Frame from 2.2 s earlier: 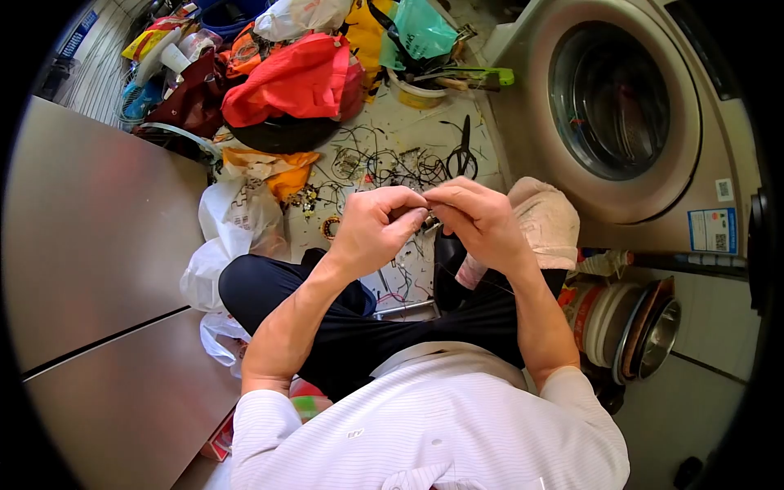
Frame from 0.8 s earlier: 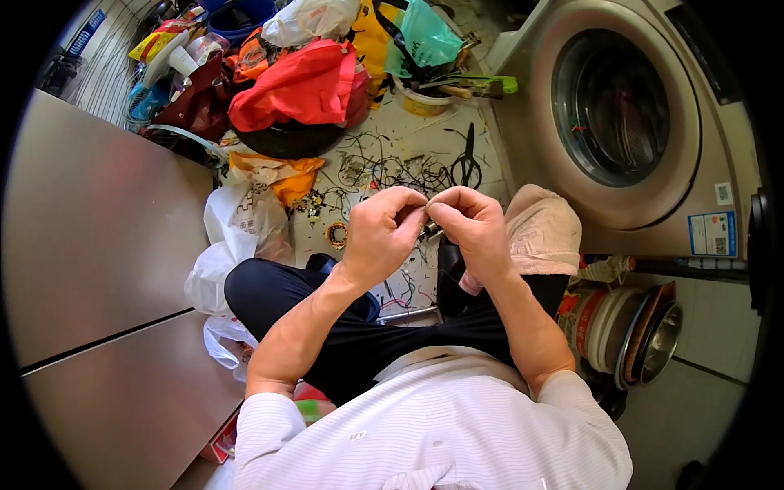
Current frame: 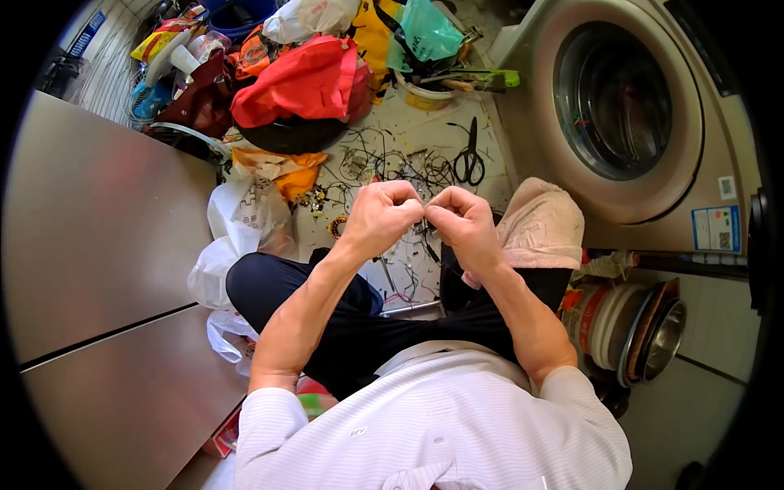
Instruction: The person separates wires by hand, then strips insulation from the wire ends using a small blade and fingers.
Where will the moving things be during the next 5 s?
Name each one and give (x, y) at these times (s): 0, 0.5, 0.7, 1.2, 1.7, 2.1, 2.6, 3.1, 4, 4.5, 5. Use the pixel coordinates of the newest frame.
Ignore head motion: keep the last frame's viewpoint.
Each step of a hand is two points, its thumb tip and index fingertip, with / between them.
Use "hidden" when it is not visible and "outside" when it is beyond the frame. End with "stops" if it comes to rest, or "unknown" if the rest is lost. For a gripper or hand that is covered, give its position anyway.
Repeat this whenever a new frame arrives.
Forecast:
thin black wire: (424, 208) (441, 193) (454, 204) (433, 193) (431, 191) (431, 189) (418, 195) (418, 194) (406, 173) (373, 218) (377, 195)
left hand: (413, 206)/(413, 213) (420, 185)/(425, 179) (440, 207)/(448, 200) (419, 184)/(419, 182) (434, 201)/(437, 190) (426, 191)/(432, 188) (407, 174)/(414, 175) (415, 182)/(414, 184) (360, 156)/(369, 159) (335, 141)/(344, 142) (341, 145)/(352, 145)
right hand: (429, 209)/(431, 214) (460, 204)/(460, 209) (465, 196)/(462, 203) (454, 197)/(451, 195) (438, 196)/(439, 192) (425, 205)/(425, 203) (429, 197)/(422, 196) (419, 201)/(426, 196) (445, 170)/(441, 166) (387, 202)/(378, 203) (390, 202)/(386, 198)

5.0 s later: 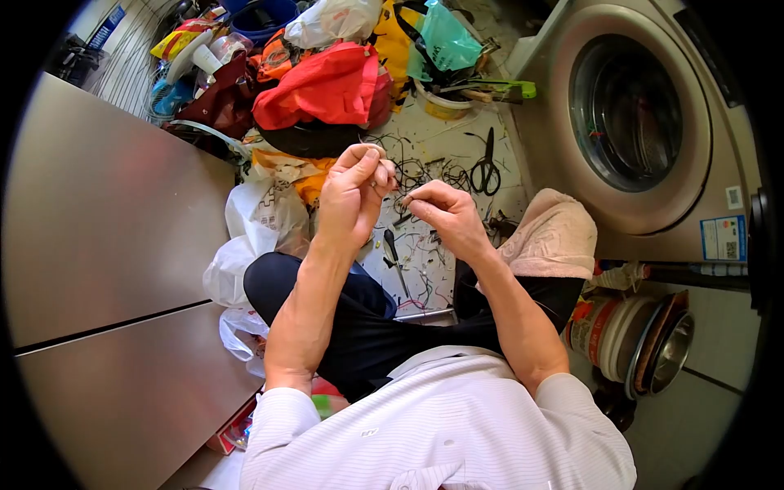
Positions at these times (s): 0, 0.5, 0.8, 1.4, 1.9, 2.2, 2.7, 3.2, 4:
thin black wire: (401, 200) (416, 196) (417, 191) (420, 195) (424, 193) (434, 188) (415, 177) (406, 186) (409, 194)
left hand: (367, 150)/(378, 150) (384, 163)/(398, 168) (389, 161)/(400, 165) (399, 168)/(407, 172) (418, 181)/(421, 182) (431, 189)/(432, 188) (385, 158)/(388, 162) (387, 161)/(395, 165) (390, 166)/(400, 170)
right hand: (412, 207)/(408, 204) (425, 197)/(421, 196) (429, 194)/(428, 195) (436, 193)/(428, 194) (431, 202)/(426, 203) (435, 196)/(434, 197) (442, 185)/(440, 171) (410, 202)/(409, 193) (415, 199)/(425, 200)

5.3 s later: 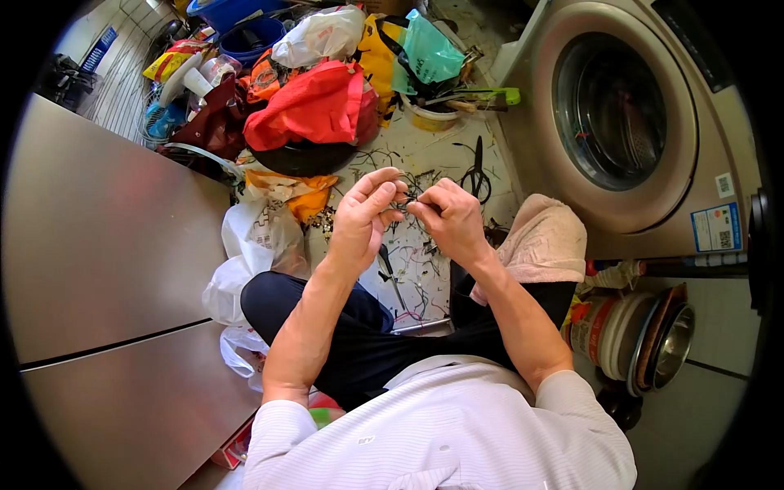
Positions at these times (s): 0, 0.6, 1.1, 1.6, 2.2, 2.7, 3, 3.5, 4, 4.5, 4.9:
thin black wire: (407, 203) (408, 203) (406, 204) (413, 209) (432, 213) (435, 204) (437, 201) (422, 204) (419, 211) (412, 228) (395, 207)
left hand: (378, 182)/(393, 175) (391, 184)/(402, 184) (378, 182)/(393, 184) (403, 188)/(411, 192) (418, 198)/(421, 204) (410, 200)/(414, 207) (402, 188)/(411, 193) (409, 194)/(419, 200) (406, 194)/(416, 200) (404, 197)/(408, 203) (349, 172)/(360, 180)
right hand: (413, 206)/(423, 205) (413, 209)/(419, 204) (412, 211)/(404, 207) (418, 207)/(414, 210) (453, 199)/(453, 201) (457, 192)/(453, 198) (457, 193)/(453, 195) (428, 198)/(420, 203) (424, 207)/(416, 213) (424, 235)/(433, 235) (433, 207)/(431, 200)

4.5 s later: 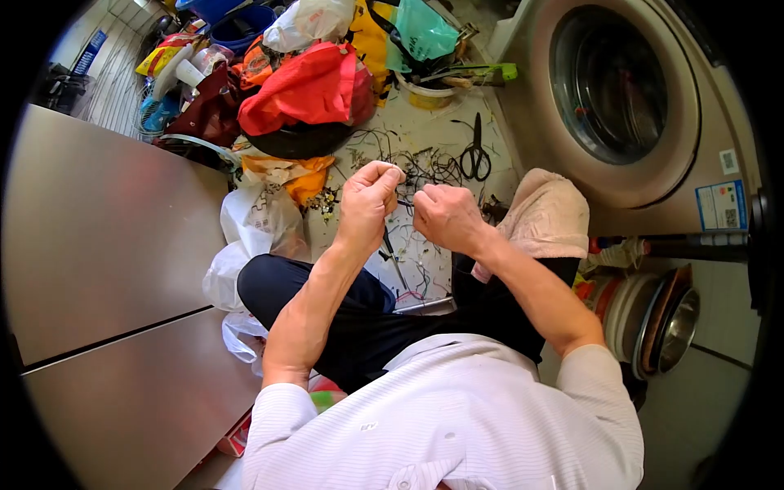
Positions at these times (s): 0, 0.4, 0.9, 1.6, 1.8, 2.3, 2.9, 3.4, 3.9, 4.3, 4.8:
thin black wire: (405, 202) (387, 181) (383, 189) (416, 169) (403, 184) (404, 175) (428, 168) (405, 190) (422, 186) (426, 184) (436, 189)
left hand: (395, 170)/(400, 177) (339, 147)/(350, 155) (359, 159)/(371, 168) (395, 161)/(412, 174) (378, 153)/(396, 157) (397, 171)/(409, 171) (414, 184)/(422, 191) (390, 157)/(406, 157) (387, 158)/(394, 156) (389, 159)/(396, 157) (433, 201)/(432, 188)
right hand: (420, 210)/(428, 210) (427, 181)/(425, 174) (396, 161)/(375, 173) (438, 165)/(423, 170) (420, 210)/(410, 212) (422, 178)/(416, 173) (452, 157)/(444, 164) (422, 229)/(422, 229) (447, 192)/(438, 194) (452, 189)/(446, 187) (446, 188)/(441, 187)

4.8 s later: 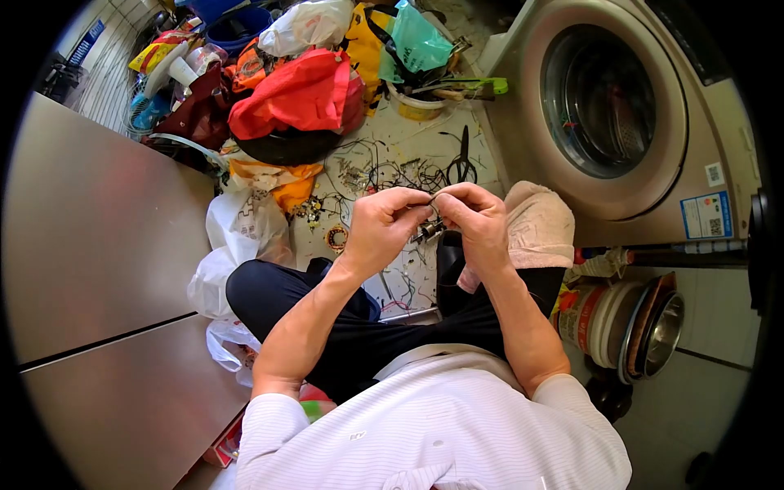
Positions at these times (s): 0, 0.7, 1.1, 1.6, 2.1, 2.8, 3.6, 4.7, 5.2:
thin black wire: (432, 200) (426, 208) (424, 193) (419, 203) (450, 183) (485, 143) (479, 176) (387, 175) (498, 121)
left hand: (429, 211)/(428, 198) (419, 206)/(423, 213) (403, 189)/(402, 215) (401, 178)/(412, 180) (422, 203)/(431, 205) (278, 166)/(276, 168) (346, 143)/(350, 146) (379, 178)/(380, 182) (311, 192)/(311, 191)
right hand: (443, 199)/(437, 198) (439, 200)/(431, 205) (453, 179)/(448, 184) (443, 192)/(436, 198) (483, 150)/(475, 157) (666, 201)/(660, 201) (583, 224)/(594, 207) (398, 175)/(399, 176) (704, 121)/(685, 105)

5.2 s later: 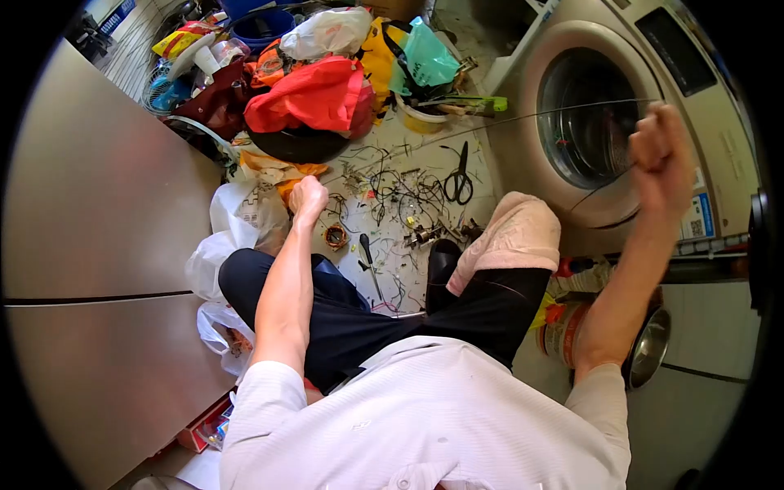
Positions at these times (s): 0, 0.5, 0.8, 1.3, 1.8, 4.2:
thin black wire: (490, 125) (631, 198) (624, 159) (644, 133) (592, 173) hidden
left hand: (316, 185)/(316, 185) (305, 205)/(302, 205) (312, 219)/(311, 216) (391, 199)/(390, 198) (448, 234)/(439, 250) unknown

